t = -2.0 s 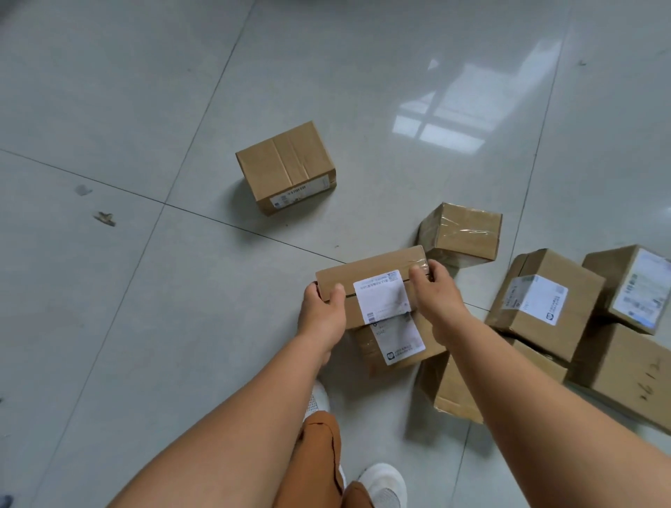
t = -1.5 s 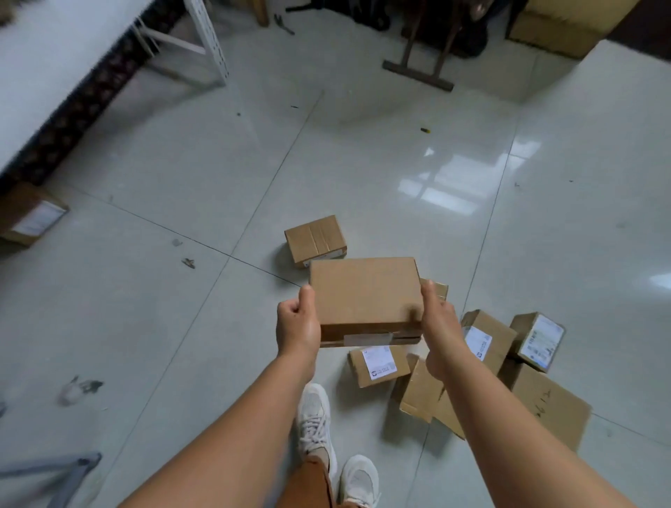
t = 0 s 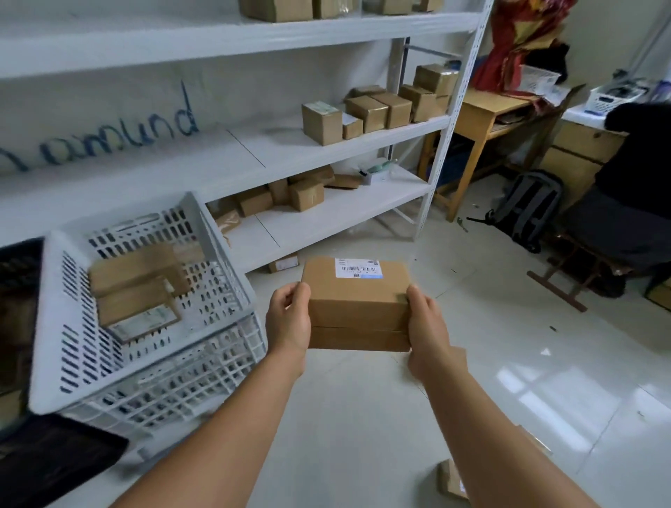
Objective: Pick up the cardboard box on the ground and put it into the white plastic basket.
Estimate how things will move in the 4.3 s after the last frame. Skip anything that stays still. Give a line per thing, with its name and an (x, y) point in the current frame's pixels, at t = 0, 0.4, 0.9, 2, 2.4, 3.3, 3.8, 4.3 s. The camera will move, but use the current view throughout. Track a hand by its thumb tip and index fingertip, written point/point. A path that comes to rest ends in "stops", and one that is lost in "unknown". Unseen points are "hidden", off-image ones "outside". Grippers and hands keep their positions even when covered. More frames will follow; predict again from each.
cardboard box with white label: (356, 304) (202, 277) (125, 288) (147, 319) (142, 320) (144, 326) stops
left hand: (303, 285)/(305, 285) (148, 256)/(153, 256) (81, 289)/(58, 287) (148, 333)/(132, 311) (147, 332)/(123, 316) (165, 301)/(168, 297) (330, 338)/(330, 332) (482, 394)/(474, 394)
right hand: (411, 285)/(406, 293) (261, 246)/(270, 248) (166, 259)/(172, 256) (176, 307)/(185, 301) (170, 310)/(179, 301) (200, 299)/(202, 299) (363, 352)/(363, 346) (544, 424)/(532, 417)

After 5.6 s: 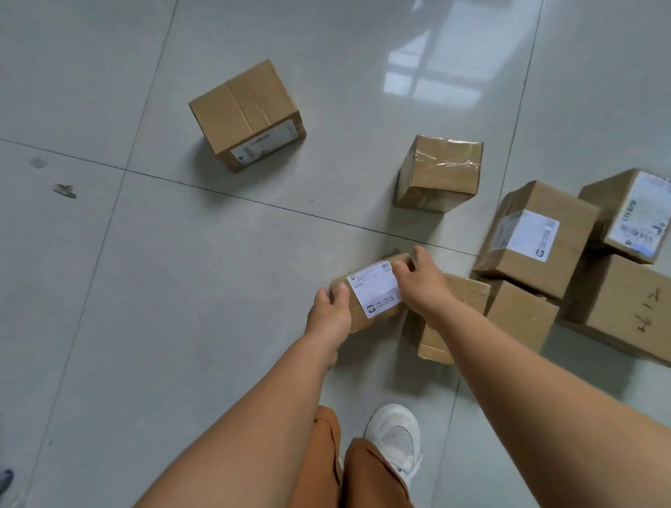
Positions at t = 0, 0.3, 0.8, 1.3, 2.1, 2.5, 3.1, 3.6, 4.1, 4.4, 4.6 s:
small cardboard box with wraparound label: (374, 291) (369, 289) (371, 269) hidden hidden hidden hidden hidden hidden hidden hidden
left hand: (338, 282)/(342, 292) (331, 275)/(343, 281) (239, 203)/(294, 230) unknown
right hand: (398, 260)/(409, 253) (397, 253)/(409, 248) (483, 166)/(447, 213) unknown

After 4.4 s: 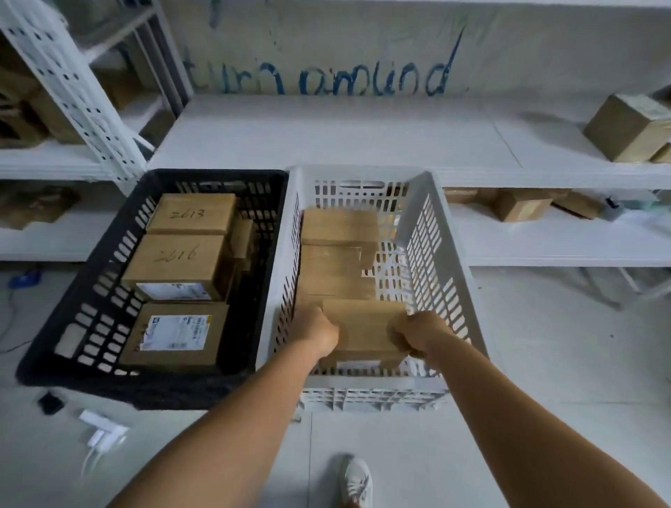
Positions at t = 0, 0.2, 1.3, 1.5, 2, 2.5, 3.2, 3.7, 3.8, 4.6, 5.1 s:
small cardboard box with wraparound label: (363, 331) (358, 339) (338, 340) (332, 338) stops
left hand: (333, 321)/(324, 323) (330, 334)/(324, 323) (342, 312)/(331, 306) (356, 308)/(346, 303) (492, 429)/(495, 433) outside outside outside outside outside outside
right hand: (402, 332)/(397, 340) (385, 332)/(390, 339) (357, 323)/(361, 328) (383, 323)/(383, 324) (544, 464)/(522, 444) outside outside outside outside outside outside

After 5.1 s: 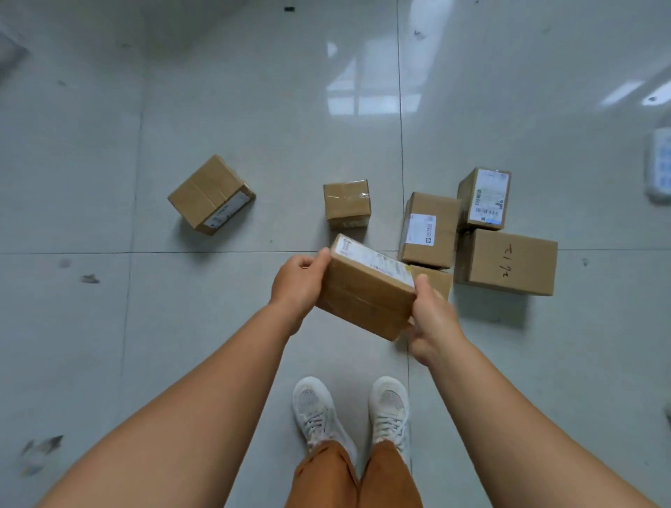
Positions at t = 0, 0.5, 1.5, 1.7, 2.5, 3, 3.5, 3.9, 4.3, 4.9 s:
taped cardboard box with yellow-marked label: (366, 287) (320, 226) hidden hidden hidden hidden hidden hidden hidden hidden
left hand: (326, 244)/(329, 265) (203, 247)/(210, 218) unknown
right hand: (418, 277)/(403, 283) (431, 222)/(419, 212) unknown

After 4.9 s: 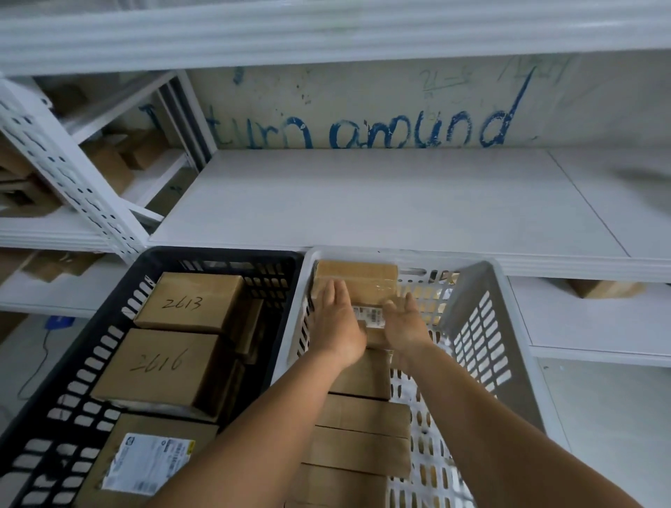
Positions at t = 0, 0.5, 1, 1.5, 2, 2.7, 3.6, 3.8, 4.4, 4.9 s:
left hand: (358, 318)/(334, 273) (394, 422)/(372, 367) outside unknown
right hand: (390, 304)/(411, 290) (473, 452)/(479, 402) unknown

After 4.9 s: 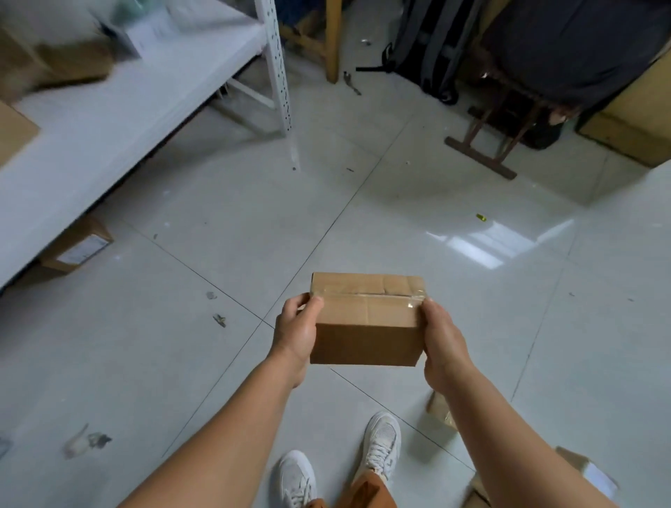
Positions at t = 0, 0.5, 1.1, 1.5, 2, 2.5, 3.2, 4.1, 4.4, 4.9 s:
creased cardboard box with blue-edged label: (367, 318) (378, 305) (407, 384) outside hidden hidden hidden hidden outside outside
left hand: (321, 296)/(317, 295) (262, 257)/(282, 280) (164, 472)/(246, 394) unknown
right hand: (423, 300)/(413, 301) (521, 274)/(472, 296) outside/(599, 412) unknown

